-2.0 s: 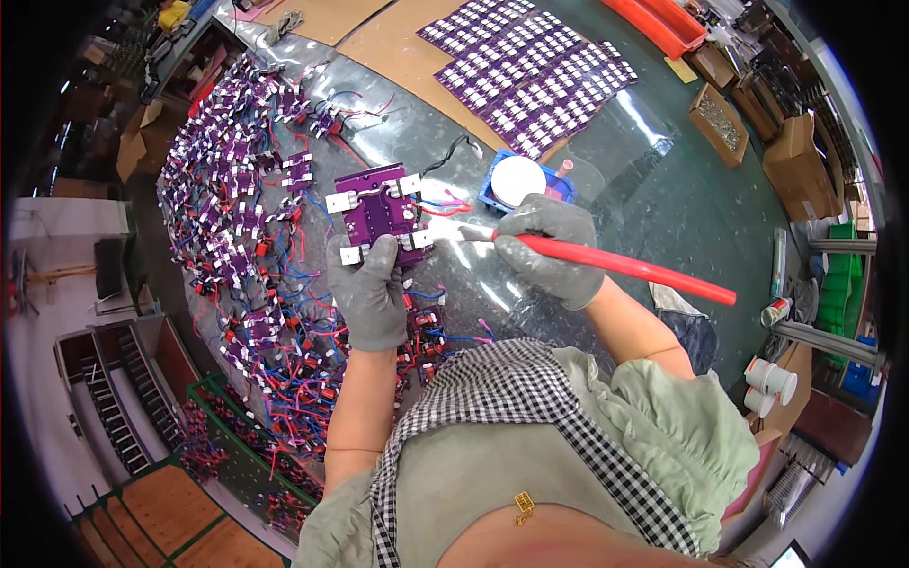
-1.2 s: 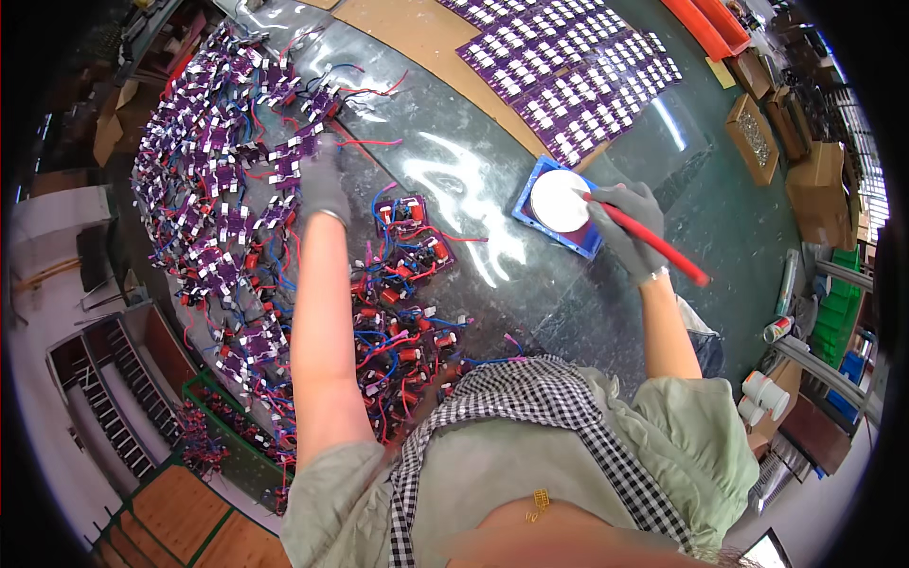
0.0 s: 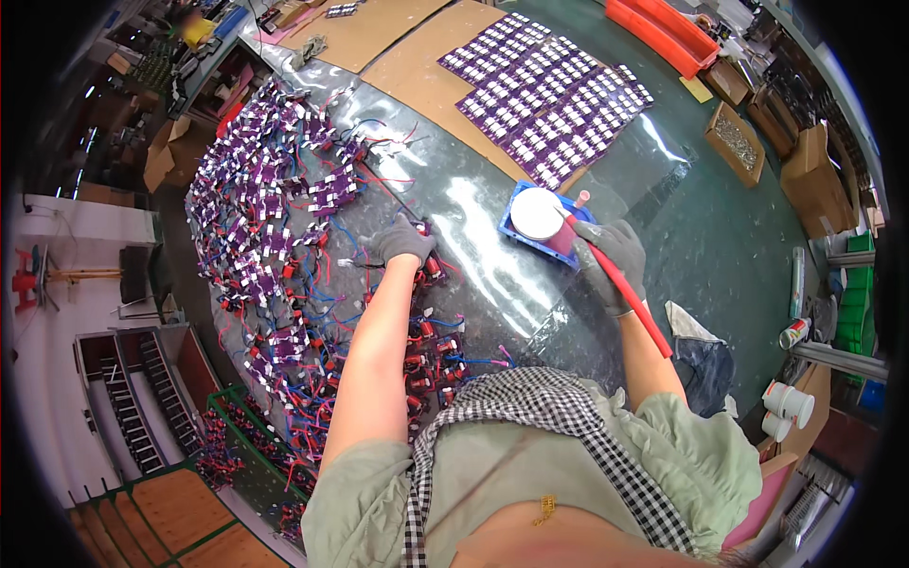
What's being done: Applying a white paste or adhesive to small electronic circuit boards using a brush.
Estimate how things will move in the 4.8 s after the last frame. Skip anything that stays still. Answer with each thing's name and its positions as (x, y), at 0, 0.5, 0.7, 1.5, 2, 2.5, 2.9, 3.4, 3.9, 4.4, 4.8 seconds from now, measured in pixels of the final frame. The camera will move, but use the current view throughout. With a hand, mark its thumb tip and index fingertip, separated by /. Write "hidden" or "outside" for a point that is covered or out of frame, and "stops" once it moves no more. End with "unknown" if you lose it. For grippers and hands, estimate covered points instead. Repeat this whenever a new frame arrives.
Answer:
red-handled brush: (614, 275) (652, 197) (680, 220) (571, 227) (635, 249) (644, 221) (592, 236) (584, 298) (567, 301) (624, 226) (563, 225)
purple circuit board with wires: (413, 231) (474, 165) stops
purple circuit board with wires: (428, 267) (528, 304) (548, 348) (467, 294) (486, 334) (458, 326) (387, 262) (402, 265) (392, 247) (342, 211) (351, 208)
left hand: (432, 234)/(397, 217) (409, 249)/(409, 234) (497, 327)/(495, 285) (462, 297)/(461, 276) (469, 325)/(475, 297) (434, 319)/(442, 286) (365, 284)/(376, 259) (396, 313)/(390, 250) (383, 291)/(379, 237) (341, 211)/(350, 207) (386, 229)/(381, 225)
right hand: (579, 246)/(581, 226) (614, 189)/(611, 165) (649, 199)/(645, 177) (545, 220)/(541, 214) (550, 274)/(554, 267) (564, 243)/(567, 239) (550, 218)/(546, 205) (519, 280)/(520, 269) (499, 301)/(496, 287) (584, 210)/(583, 206) (554, 217)/(560, 215)

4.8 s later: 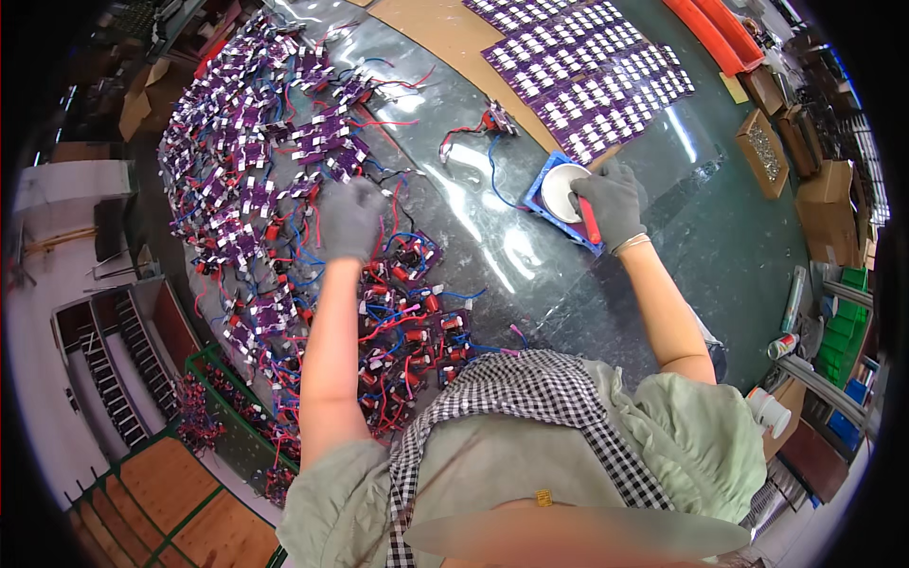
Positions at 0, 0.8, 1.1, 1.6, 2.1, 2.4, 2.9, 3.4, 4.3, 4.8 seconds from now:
red-handled brush: (584, 207) (649, 261) (646, 297) (642, 310) (602, 228) (643, 281) (637, 367) (624, 342) (601, 241) (681, 236)
purple circuit board with wires: (498, 118) (498, 118) (498, 118) (498, 118) (498, 118) (498, 118) (498, 118) (498, 118) (498, 118) (498, 169)
purple circuit board with wires: (412, 256) (425, 290) (444, 317) (438, 308) (408, 264) (424, 260) (415, 261) (417, 248) (331, 159) (331, 159)
left hand: (377, 195)/(370, 190) (397, 282)/(408, 259) (414, 302)/(424, 283) (401, 294)/(407, 275) (378, 307)/(400, 250) (394, 299)/(417, 246) (397, 337)/(411, 269) (383, 323)/(399, 241) (418, 148)/(414, 141) (477, 153)/(483, 150)
right hand: (575, 197)/(581, 196) (594, 261)/(590, 236) (561, 317)/(558, 292) (567, 325)/(563, 311) (586, 201)/(584, 190) (583, 255)/(593, 243) (555, 343)/(571, 337) (554, 320)/(566, 312) (593, 206)/(588, 198) (629, 203)/(627, 184)

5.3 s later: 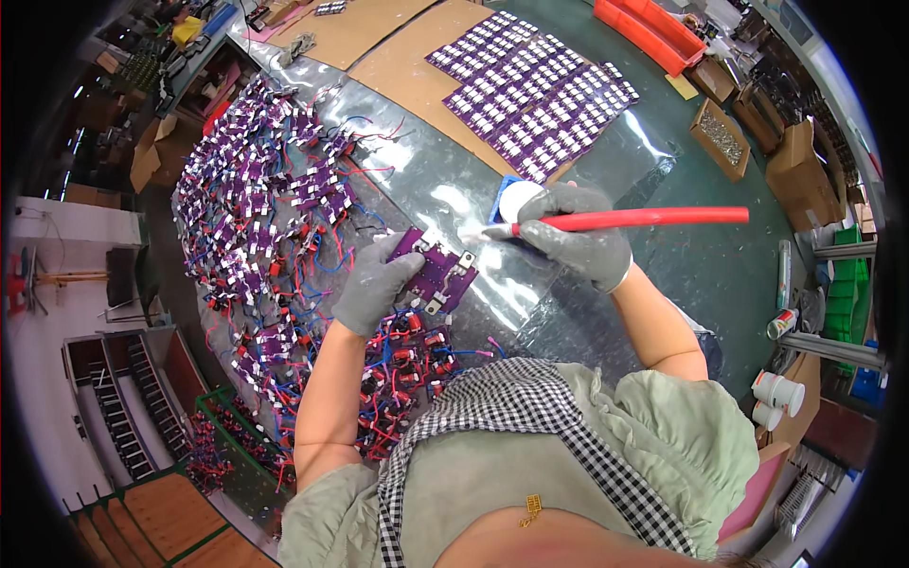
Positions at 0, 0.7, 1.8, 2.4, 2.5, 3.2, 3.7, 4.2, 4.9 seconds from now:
red-handled brush: (608, 219) (577, 215) (559, 295) (625, 229) (620, 226) (565, 234) (617, 264) (623, 264) (626, 270)
purple circuit board with wires: (433, 270) (407, 247) (389, 242) (398, 177) (387, 155) (384, 141) stops
left hand: (418, 255)/(429, 245) (397, 264)/(404, 243) (392, 260)/(378, 247) (397, 183)/(393, 183) (384, 158)/(377, 162) (409, 310)/(407, 299) (389, 319)/(389, 315) (450, 366)/(448, 334) (457, 378)/(457, 363)
right hand: (528, 231)/(527, 224) (539, 208)/(537, 197) (487, 285)/(491, 276) (592, 207)/(591, 197) (584, 205)/(585, 200) (534, 200)/(535, 193) (582, 231)/(585, 218) (582, 228)/(584, 205) (571, 233)/(578, 219)

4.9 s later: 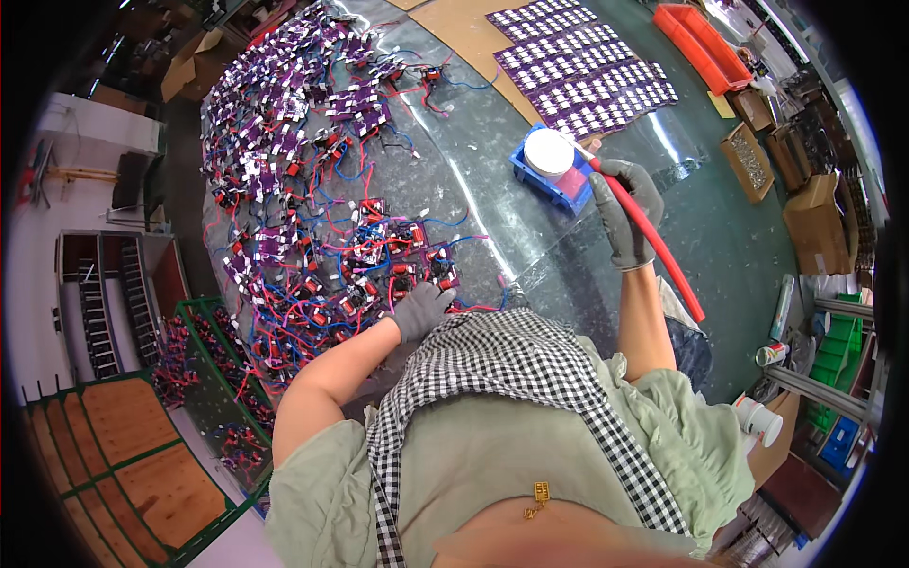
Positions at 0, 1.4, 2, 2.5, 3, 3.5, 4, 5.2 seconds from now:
red-handled brush: (643, 224) (606, 231) (603, 170) (620, 192) (611, 236) (583, 240) (592, 218) (558, 142)
purple circuit board with wires: (433, 305) (425, 244) (442, 249) (431, 185) (419, 152) (423, 146) (413, 142) (436, 84)
left hand: (449, 316)/(452, 301) (416, 232)/(403, 197) (399, 218)/(427, 211) (392, 173)/(414, 161) (396, 160)/(390, 135) (394, 149)/(394, 129) (388, 142)/(392, 126) (450, 278)/(457, 251)
right hand: (598, 178)/(607, 167) (513, 240)/(512, 231) (575, 152)/(571, 144) (564, 161)/(569, 159) (531, 204)/(528, 204) (504, 210)/(502, 205) (513, 193)/(509, 188) (559, 149)/(566, 147)

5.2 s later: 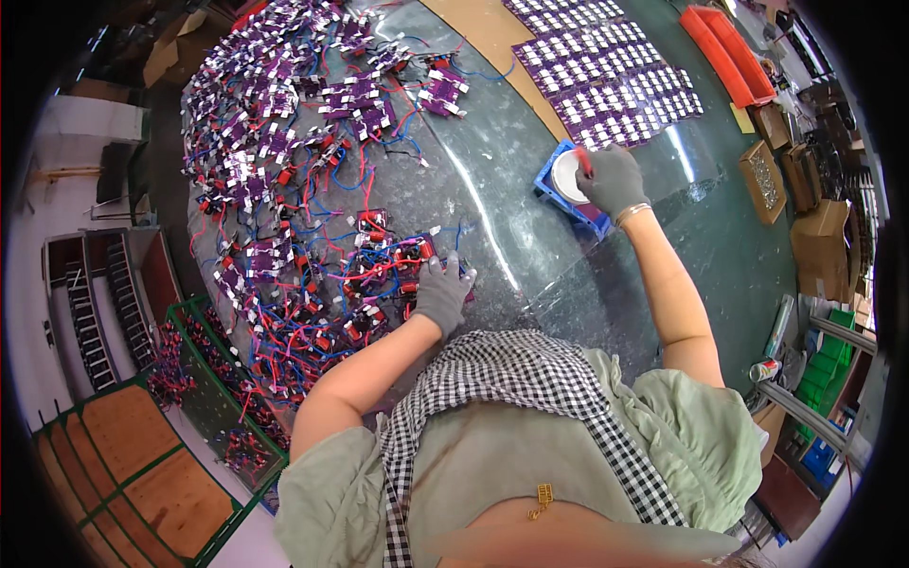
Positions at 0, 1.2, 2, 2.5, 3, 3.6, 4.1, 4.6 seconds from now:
red-handled brush: (584, 162) (656, 237) (650, 252) (630, 315) (649, 261) (580, 175) (592, 163) (671, 235)
purple circuit board with wires: (457, 284) (447, 279) (438, 223) (427, 224) (430, 171) (416, 102) (402, 107) (402, 107)
left hand: (460, 299)/(467, 270) (387, 234)/(451, 238) (424, 262)/(425, 202) (415, 273)/(407, 201) (418, 189)/(415, 168) (411, 114)/(418, 121) (435, 316)/(437, 274) (428, 303)/(417, 259)
right hand: (585, 171)/(591, 167) (577, 252)/(576, 243) (594, 216)/(600, 212) (551, 289)/(555, 284) (596, 226)/(602, 218) (583, 178)/(587, 174) (588, 169)/(594, 168) (632, 218)/(629, 192)

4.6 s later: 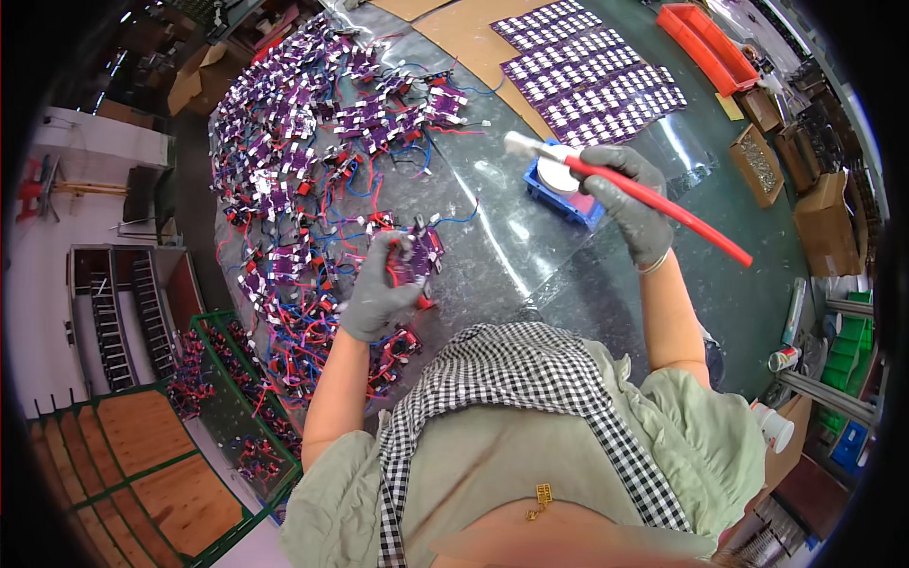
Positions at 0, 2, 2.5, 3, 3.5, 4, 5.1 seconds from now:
red-handled brush: (633, 189) (619, 271) (583, 291) (569, 293) (597, 224) (601, 202) (610, 186)
purple circuit board with wires: (415, 256) (412, 219) (399, 211) (408, 205) (406, 171) (386, 115) (380, 90)
left hand: (422, 282)/(413, 247) (443, 233)/(431, 205) (437, 214)/(427, 201) (371, 212)/(399, 184) (415, 185)/(421, 185) (381, 121)/(389, 114) (426, 245)/(422, 215)
right hand: (591, 177)/(588, 158) (535, 237)/(546, 233) (495, 247)/(503, 240) (476, 271)/(482, 259) (523, 203)/(528, 201) (550, 180)/(554, 180) (579, 170)/(579, 163)

